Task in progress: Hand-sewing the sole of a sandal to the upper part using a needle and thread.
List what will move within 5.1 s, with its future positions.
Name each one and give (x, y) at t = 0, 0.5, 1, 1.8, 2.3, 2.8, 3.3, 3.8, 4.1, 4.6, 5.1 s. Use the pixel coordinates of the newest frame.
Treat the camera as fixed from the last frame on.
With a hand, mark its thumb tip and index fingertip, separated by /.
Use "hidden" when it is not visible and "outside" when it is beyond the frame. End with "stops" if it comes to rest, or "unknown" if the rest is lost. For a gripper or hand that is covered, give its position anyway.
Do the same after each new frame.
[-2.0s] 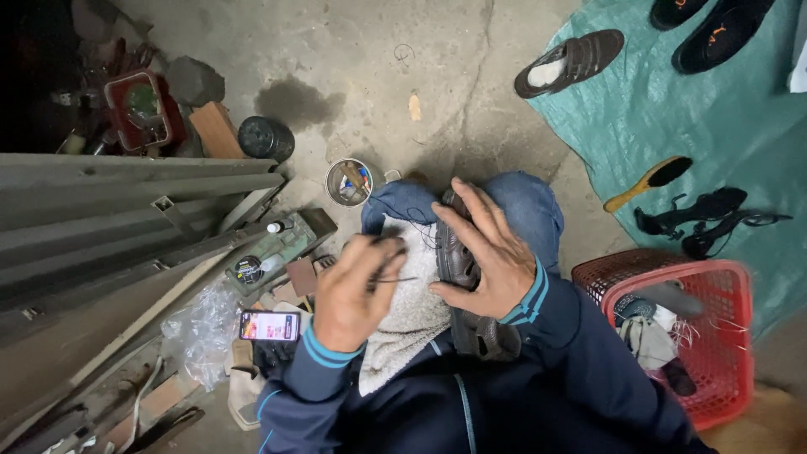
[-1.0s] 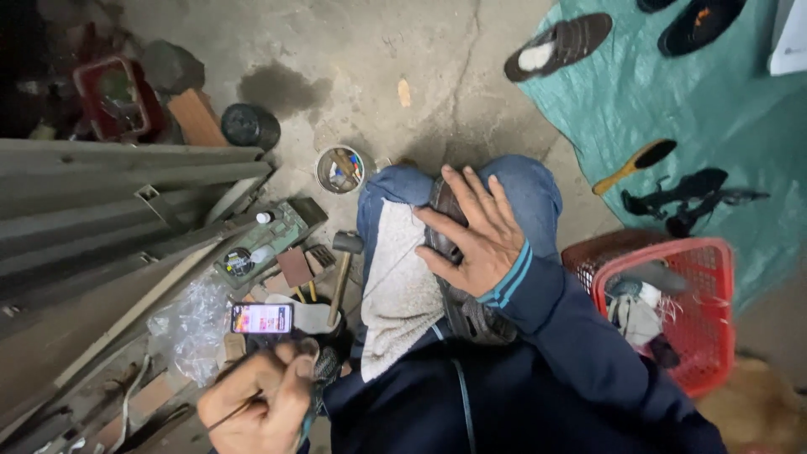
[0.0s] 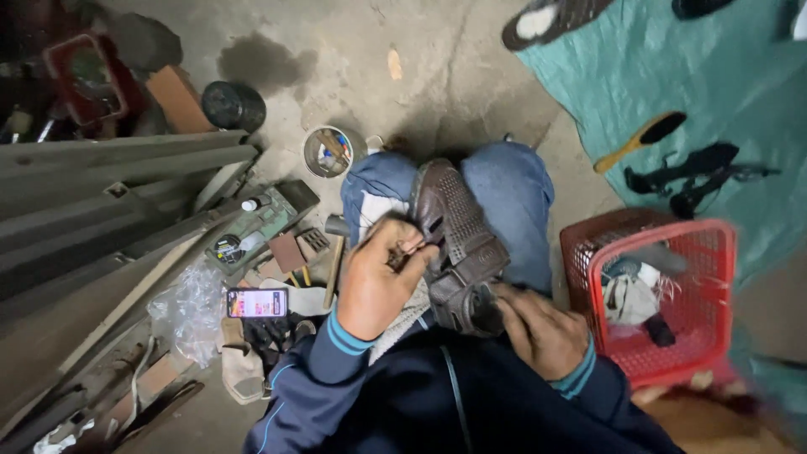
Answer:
brown leather sandal: (459, 247) (464, 243) (465, 250) (438, 249) (449, 254) (463, 254) (464, 248) (459, 251) (478, 257) (464, 263) (457, 264)
sewing awl: (396, 257) (394, 255) (355, 278) (372, 288) (396, 259) (188, 351) (195, 360) (359, 258) (409, 199) (414, 198) (371, 254)
dark sewing thread: (387, 229) (397, 222) (406, 215) (399, 240) (395, 239) (393, 238) (395, 230) (394, 238) hidden hidden hidden
left hand: (432, 255)/(416, 250) (441, 247)/(399, 240) (398, 270)/(395, 257) (386, 270)/(376, 249) (396, 231)/(395, 198) (226, 337)/(211, 309) (210, 355)/(205, 350) (385, 242)/(371, 208) (431, 210)/(430, 175) (431, 208)/(416, 190) (406, 245)/(404, 209)
right hand: (504, 309)/(502, 287) (551, 321)/(541, 310) (622, 299)/(638, 268) (410, 251)/(403, 189) (418, 260)/(413, 193) (500, 292)/(510, 275) (489, 302)/(508, 285) (490, 303)/(505, 319) (499, 323)/(504, 326) (516, 315)/(526, 318) (597, 393)/(609, 402)

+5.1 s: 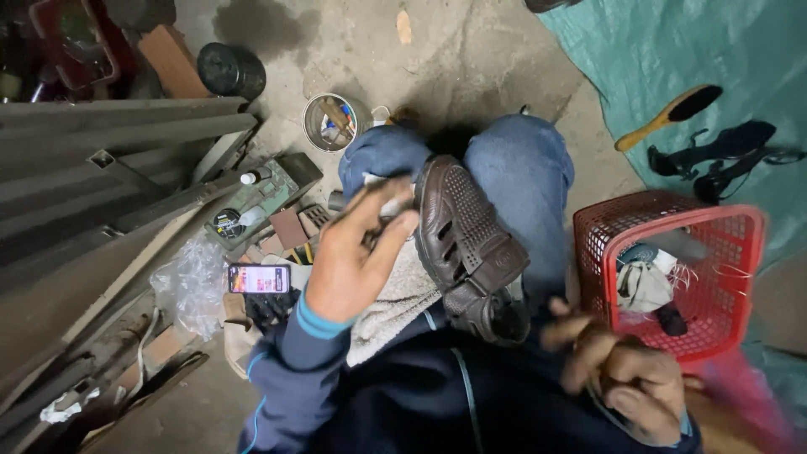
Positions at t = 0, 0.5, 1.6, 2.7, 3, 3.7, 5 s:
brown leather sandal: (469, 247) (463, 250) (473, 237) (509, 289) (475, 256) (455, 233) (454, 235)
sewing awl: (375, 232) (362, 277) (394, 277) (421, 362) (390, 312) (376, 304) (400, 313)
dark sewing thread: hidden (394, 232) (399, 228) (416, 328) (376, 279) (367, 262) (403, 237)
left hand: (413, 224)/(413, 183) (387, 265)/(402, 245) (409, 259)/(417, 231) (460, 328)/(457, 313) (427, 283)/(423, 281) (418, 283)/(417, 268) (389, 327)/(402, 290)
right hand: (609, 390)/(621, 400) (508, 309)/(509, 281) (545, 333)/(522, 302) (519, 297)/(496, 270) (485, 265)/(470, 251) (482, 251)/(467, 236) (470, 245)/(454, 237)

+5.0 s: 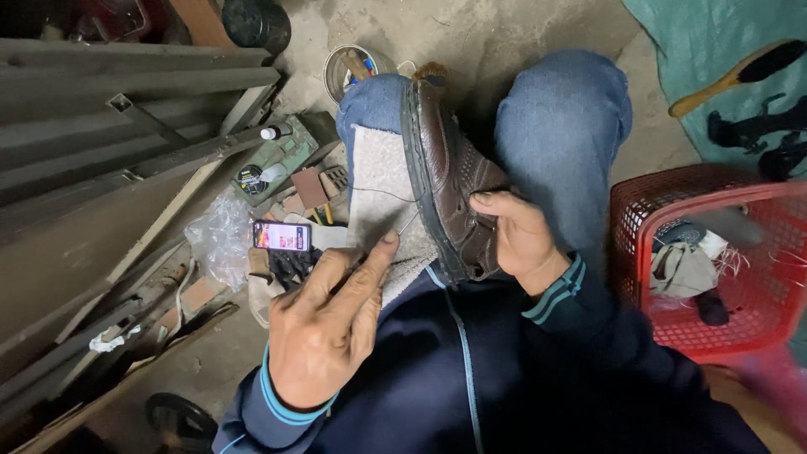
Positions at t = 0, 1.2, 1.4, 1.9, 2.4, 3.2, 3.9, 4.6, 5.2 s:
brown leather sandal: (454, 183) (475, 187) (475, 177) (473, 168) (480, 164) (481, 162) (480, 159) (482, 180) (482, 180)
sewing awl: (386, 262) (408, 191) (408, 172) (414, 158) (430, 157) (433, 156) (432, 157) (412, 162) (400, 173)
left hand: (375, 278)/(387, 237) (376, 243)/(399, 196) (372, 217)/(399, 178) (356, 195)/(400, 165) (373, 189)/(419, 157) (383, 186)/(425, 154) (395, 181)/(432, 146) (405, 174)/(405, 181) (398, 180)/(395, 181)
right hand: (481, 201)/(462, 191) (495, 212)/(481, 203) (488, 213)/(472, 195) (473, 235)/(464, 217) (469, 239)/(464, 202) (473, 239)/(468, 194) (470, 237)/(463, 200) (598, 262)/(574, 245) (541, 253)/(537, 251)

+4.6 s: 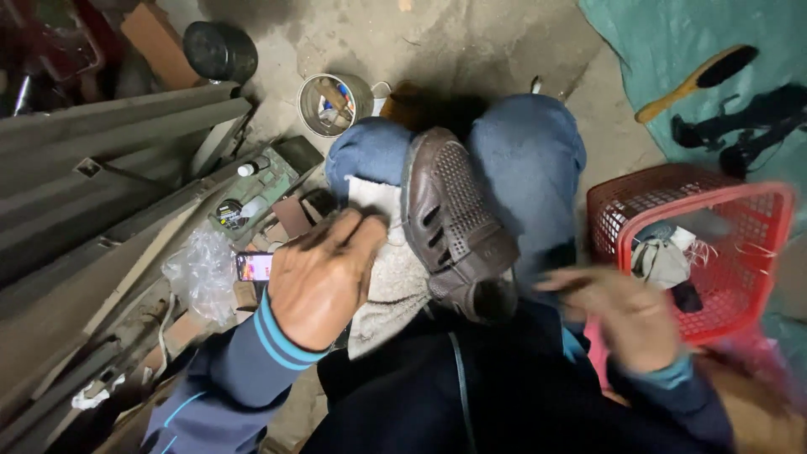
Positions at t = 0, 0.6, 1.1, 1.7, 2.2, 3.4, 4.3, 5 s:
brown leather sandal: (459, 224) (459, 224) (447, 233) (453, 229) (448, 235) (452, 230) (448, 240) (434, 244)
sewing awl: (381, 223) (371, 239) (377, 235) (385, 229) (385, 232) (355, 237) (311, 254) (309, 292)
dark sewing thread: (372, 258) (372, 258) (372, 258) (372, 258) hidden (372, 241) (366, 246) (358, 268)
left hand: (376, 237)/(377, 243) (370, 247)/(367, 245) (362, 248)/(365, 236) (373, 241)/(383, 240) (371, 240)/(383, 244) (393, 243)/(332, 247) (359, 266)/(324, 225) (353, 283)/(353, 287)
right hand: (572, 289)/(548, 272) (517, 292)/(514, 290) (486, 293)/(469, 287) (480, 246)/(465, 265) (471, 243)/(451, 259) (470, 262)/(447, 261) (570, 262)/(582, 217) (396, 255)/(379, 194)

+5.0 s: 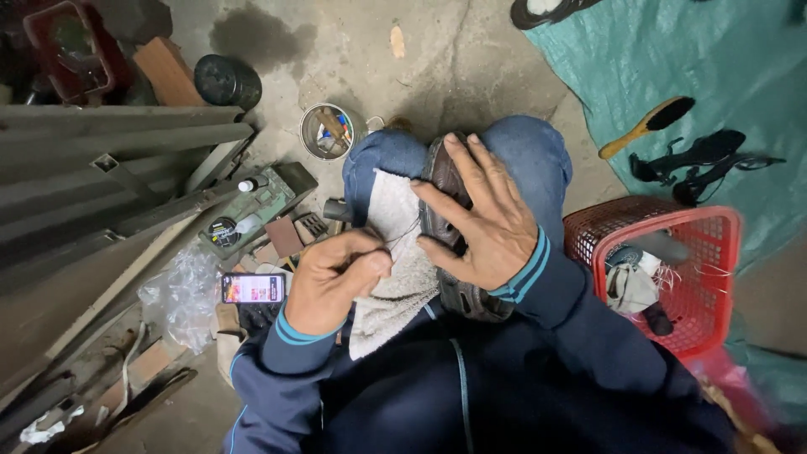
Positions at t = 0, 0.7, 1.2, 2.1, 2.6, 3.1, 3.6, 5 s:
brown leather sandal: (459, 230) (457, 230) (462, 235) (467, 219) stops
sewing awl: (345, 265) (328, 335) (297, 333) (343, 286) (364, 260) (359, 297) (223, 323) (391, 257)
dark sewing thread: (403, 233) (395, 243) (390, 246) (394, 232) (406, 225) (407, 232) (397, 216) (399, 216)
left hand: (386, 259)/(385, 264) (362, 306)/(340, 344) (331, 302)/(319, 327) (372, 274)/(349, 284) (383, 254)/(374, 206) (385, 292)/(389, 285) (220, 312)/(231, 323) (407, 231)/(419, 220)
right hand: (424, 239)/(416, 181) (423, 236)/(415, 182) (448, 254)/(451, 194) (494, 277)/(508, 270) (550, 303)/(554, 318) (562, 287)/(571, 273) (495, 276)/(509, 285) (493, 275)/(480, 259)

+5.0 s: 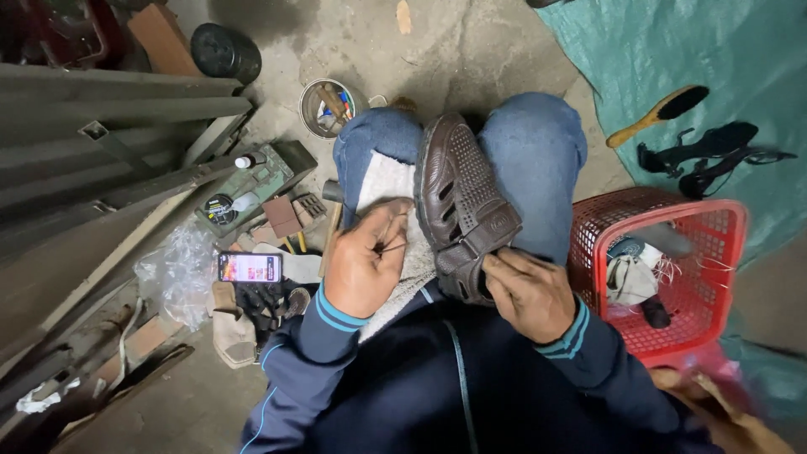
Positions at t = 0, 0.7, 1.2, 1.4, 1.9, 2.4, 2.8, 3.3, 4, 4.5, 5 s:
sewing awl: (385, 248) (396, 250) (363, 240) (332, 199) (335, 193) (334, 192) (417, 163) (475, 144) (473, 161) (493, 179) (450, 181)
dark sewing thread: (393, 206) (373, 218) hidden hidden hidden hidden hidden hidden hidden hidden hidden
small white wax stick: (523, 99) (523, 99) (523, 99) (523, 99) (486, 116) (576, 9) (500, 106) (463, 157) (527, 128) (481, 156) (564, 132)
left hand: (401, 221)/(414, 210) (407, 223)/(416, 216) (384, 213)/(390, 196) (349, 198)/(332, 168) (341, 196)/(331, 177) (345, 199)/(325, 159) (419, 195)/(417, 141) (445, 201)/(453, 172) (453, 212)/(461, 185) (458, 225)/(470, 199) (428, 227)/(432, 208)
right hand: (489, 267)/(476, 250) (514, 284)/(493, 271) (610, 193)/(608, 187) (574, 154)/(571, 148) (468, 136)/(465, 123) (552, 41)/(571, 22) (535, 123)/(515, 93) (486, 190)/(464, 159) (540, 162)/(518, 138) (507, 180)/(490, 158) (585, 166)/(565, 152)

